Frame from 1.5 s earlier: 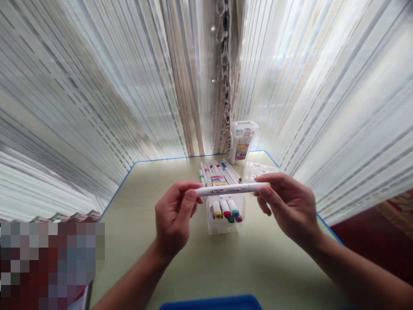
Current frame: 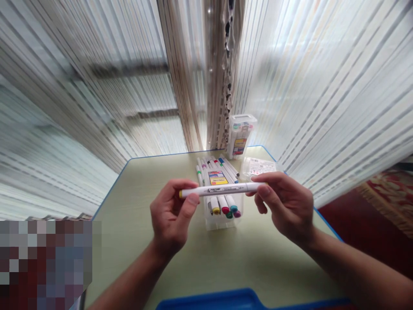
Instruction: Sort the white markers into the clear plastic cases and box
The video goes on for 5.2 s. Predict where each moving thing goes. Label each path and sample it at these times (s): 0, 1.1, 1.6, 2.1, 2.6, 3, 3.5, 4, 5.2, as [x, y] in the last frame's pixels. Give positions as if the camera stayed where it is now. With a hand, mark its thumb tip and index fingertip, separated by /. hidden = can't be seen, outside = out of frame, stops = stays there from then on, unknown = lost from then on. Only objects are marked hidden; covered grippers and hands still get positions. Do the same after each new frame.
white marker with yellow ends: [223, 189] [225, 189] [226, 193] [227, 194] [227, 192] [229, 195] [224, 187] [226, 190] [230, 195]
left hand: [196, 194]/[196, 188] [185, 190]/[194, 186] [196, 197]/[195, 194] [200, 199]/[201, 193] [198, 197]/[199, 190] [208, 199]/[205, 196] [188, 188]/[199, 182] [198, 197]/[203, 191] [207, 198]/[209, 195]
right hand: [259, 187]/[254, 182] [262, 184]/[256, 184] [256, 190]/[255, 189] [251, 195]/[251, 189] [255, 190]/[249, 184] [248, 198]/[250, 191] [262, 182]/[249, 176] [253, 184]/[249, 183] [249, 194]/[248, 191]

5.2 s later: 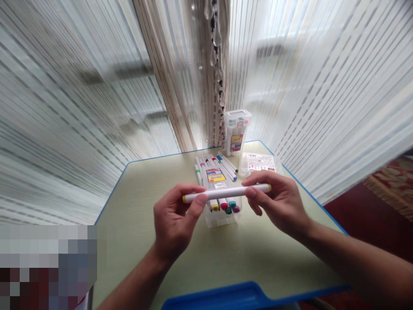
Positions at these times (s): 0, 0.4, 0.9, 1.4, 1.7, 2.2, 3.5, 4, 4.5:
white marker with yellow ends: [226, 193] [220, 186] [225, 180] [230, 184] [225, 184] [216, 177] [216, 190] [217, 188] [220, 190]
left hand: [203, 197]/[206, 194] [179, 188]/[189, 184] [191, 195]/[189, 182] [209, 215]/[204, 189] [204, 209]/[203, 189] [184, 183]/[184, 176] [182, 178]/[182, 179] [181, 176]/[177, 192] [182, 177]/[179, 196]
right hand: [245, 190]/[244, 188] [256, 177]/[243, 176] [262, 167]/[254, 167] [252, 167]/[245, 166] [250, 168]/[243, 168] [252, 172]/[245, 171] [254, 196]/[245, 180] [253, 183]/[247, 186] [256, 177]/[247, 186]

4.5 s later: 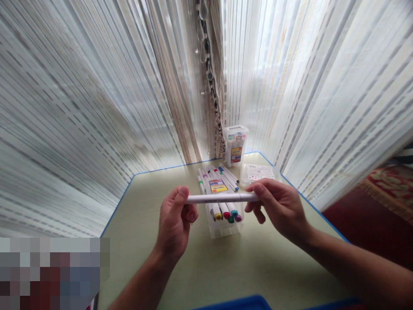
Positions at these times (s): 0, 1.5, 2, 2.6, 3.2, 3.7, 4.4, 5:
white marker with yellow ends: [223, 198] [220, 194] [212, 196] [216, 196] [221, 191] [225, 193] [220, 196] [229, 201]
left hand: [188, 187]/[186, 204] [191, 207]/[196, 194] [180, 184]/[184, 183] [181, 186]/[187, 184] [185, 189]/[190, 187] [187, 191]/[189, 196] [184, 190]/[187, 193] [184, 196]/[191, 194]
right hand: [255, 186]/[247, 194] [250, 186]/[246, 186] [260, 190]/[245, 188] [261, 200]/[246, 188] [254, 192]/[248, 188] [259, 188]/[252, 189] [249, 199]/[244, 193] [258, 204]/[258, 199]

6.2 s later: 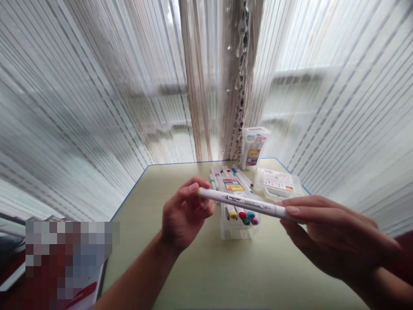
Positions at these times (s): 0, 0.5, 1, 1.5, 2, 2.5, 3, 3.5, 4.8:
white marker with yellow ends: [248, 204] [265, 214] [284, 226] [309, 241] [265, 227] [247, 215] [241, 211] [238, 207] [235, 204]
left hand: [199, 184]/[205, 189] [195, 182]/[201, 189] [219, 196]/[219, 197] [226, 200]/[224, 198] [227, 200]/[224, 198] [228, 201]/[225, 200] [229, 203]/[226, 200] [228, 206]/[226, 202] [210, 191]/[203, 205]

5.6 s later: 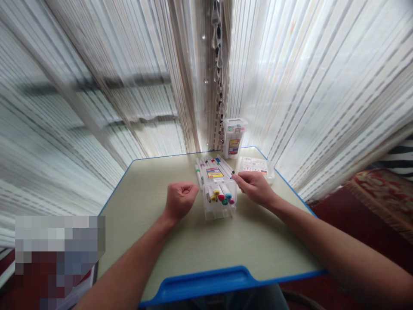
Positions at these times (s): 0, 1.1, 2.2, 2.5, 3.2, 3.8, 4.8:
clear plastic marker case with hinged lid: [218, 188] [218, 187] [223, 181] [216, 180] [198, 191] [216, 229] [215, 223]
left hand: [196, 186]/[183, 198] [200, 183]/[203, 175] [223, 207]/[219, 191] [223, 204]/[227, 195] [200, 194]/[210, 178] [205, 218]/[233, 215] [201, 197]/[228, 209]
right hand: [232, 176]/[244, 190] [226, 190]/[219, 169] [225, 189]/[240, 184] [218, 195]/[232, 181] [220, 206]/[214, 188] [245, 165]/[221, 166] [237, 187]/[224, 177]

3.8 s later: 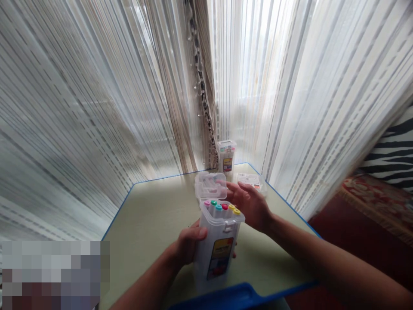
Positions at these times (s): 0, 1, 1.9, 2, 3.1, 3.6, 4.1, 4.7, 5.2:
clear plastic marker case with hinged lid: [217, 244] [215, 238] [219, 242] [220, 240] [218, 235] [219, 236] [222, 242] [224, 242] [215, 239]
left hand: [206, 234]/[232, 229] [201, 214]/[227, 225] [199, 208]/[231, 225] [202, 207]/[232, 223] [208, 203]/[229, 222] [207, 206]/[230, 222] [206, 212]/[233, 230] [209, 215]/[233, 231] [199, 213]/[226, 221]
right hand: [236, 182]/[217, 184] [231, 203]/[219, 195] [222, 226]/[220, 193] [223, 223]/[222, 193] [225, 211]/[224, 193] [229, 201]/[221, 191] [231, 205]/[225, 198] [233, 208]/[228, 200] [236, 214]/[220, 191]

